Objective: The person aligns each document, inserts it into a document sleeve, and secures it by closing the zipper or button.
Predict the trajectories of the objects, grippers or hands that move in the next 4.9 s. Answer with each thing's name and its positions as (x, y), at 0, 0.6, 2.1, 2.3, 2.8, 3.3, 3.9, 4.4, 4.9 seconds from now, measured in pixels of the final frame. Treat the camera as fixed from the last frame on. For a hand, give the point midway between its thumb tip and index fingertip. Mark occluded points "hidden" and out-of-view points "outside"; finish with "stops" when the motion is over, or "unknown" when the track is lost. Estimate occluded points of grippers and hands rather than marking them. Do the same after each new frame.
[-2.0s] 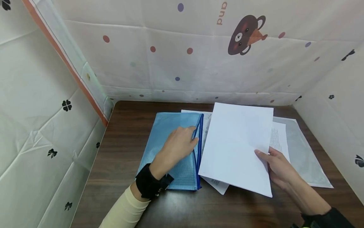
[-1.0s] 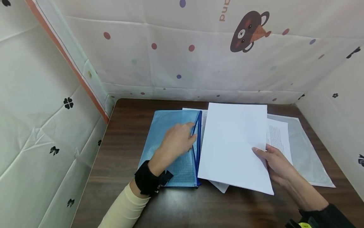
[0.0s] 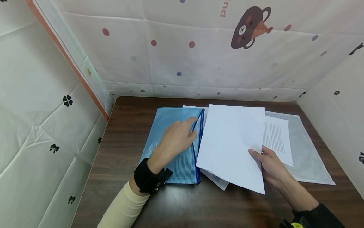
blue mesh zipper sleeve: (171, 146) (170, 146) (171, 147) (172, 147) (175, 148) (177, 149) (179, 150) stops
blank white paper stack: (233, 146) (231, 149) (229, 149) (226, 149) (223, 150) (217, 150) (211, 150) (209, 150) (206, 151)
left hand: (198, 125) (197, 125) (201, 132) (203, 133) (206, 136) (208, 138) (210, 139) stops
right hand: (251, 146) (251, 150) (248, 149) (245, 149) (240, 149) (236, 148) (229, 147) (226, 148) (223, 148)

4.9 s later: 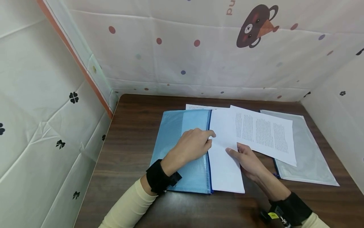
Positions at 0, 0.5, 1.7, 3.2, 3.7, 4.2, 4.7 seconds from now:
blue mesh zipper sleeve: (184, 150) (184, 151) (185, 151) (188, 153) (191, 153) (194, 162) (195, 164)
blank white paper stack: (210, 150) (207, 150) (195, 151) (189, 151) hidden hidden hidden
left hand: (215, 139) (215, 140) (218, 142) (225, 148) (208, 128) (190, 114) (185, 116)
right hand: (227, 147) (223, 148) (213, 148) (209, 146) (208, 151) (211, 155) (213, 152)

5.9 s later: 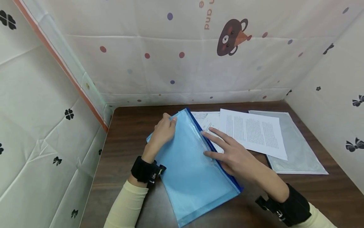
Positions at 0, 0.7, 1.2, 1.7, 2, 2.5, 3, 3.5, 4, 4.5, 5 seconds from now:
blue mesh zipper sleeve: (191, 165) (211, 158) (229, 149) (227, 132) (227, 130) (228, 131) (225, 131) (226, 128) (222, 129) (220, 131) (219, 132)
left hand: (174, 117) (196, 121) (211, 138) (209, 130) (205, 137) (201, 140) (210, 133) (204, 137) (204, 134) (206, 128) (207, 128)
right hand: (212, 156) (234, 136) (237, 129) (224, 132) (205, 138) (202, 137) (212, 129) (200, 137) (207, 130) (215, 123) (218, 120)

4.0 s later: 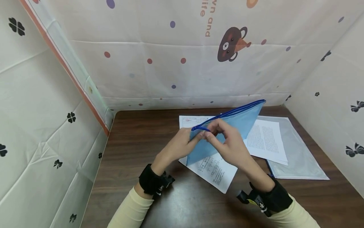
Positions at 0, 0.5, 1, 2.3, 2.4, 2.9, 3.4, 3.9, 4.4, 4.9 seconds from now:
left hand: (205, 137) (207, 132) (208, 132) (207, 131) stops
right hand: (208, 133) (216, 127) (219, 123) (225, 121) (225, 121) (228, 119) (232, 118) (232, 120) (231, 119) (235, 118)

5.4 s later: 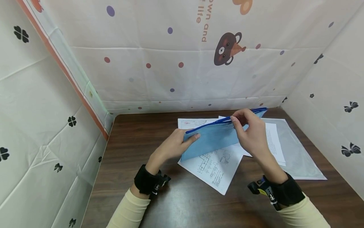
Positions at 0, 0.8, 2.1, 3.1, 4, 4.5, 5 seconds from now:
blue mesh zipper sleeve: (217, 136) (217, 138) (216, 136) (215, 136) (213, 136) (211, 131) (204, 120)
left hand: (202, 131) (201, 132) (197, 135) (195, 137) (191, 136) (181, 132) (174, 116)
right hand: (235, 117) (243, 115) (253, 114) (263, 110) (277, 109) (287, 107) (277, 113)

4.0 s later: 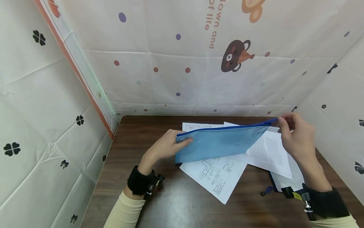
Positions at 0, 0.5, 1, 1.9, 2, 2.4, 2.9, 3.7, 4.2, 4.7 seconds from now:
blue mesh zipper sleeve: (217, 142) (214, 138) (208, 127) (185, 125) (181, 127) (170, 142) (161, 154) (155, 159) (151, 158) (151, 158)
translucent white zipper sleeve: (293, 162) (293, 162) (293, 162) (293, 162) (293, 162) (300, 156) (298, 155) (310, 158) (297, 155) (279, 152)
left hand: (194, 141) (184, 137) (178, 121) (165, 122) (163, 127) (165, 154) (161, 182) (172, 187) (175, 183) (207, 180)
right hand: (284, 118) (295, 117) (284, 122) (277, 164) (280, 174) (282, 182) (284, 180) (321, 185) unknown

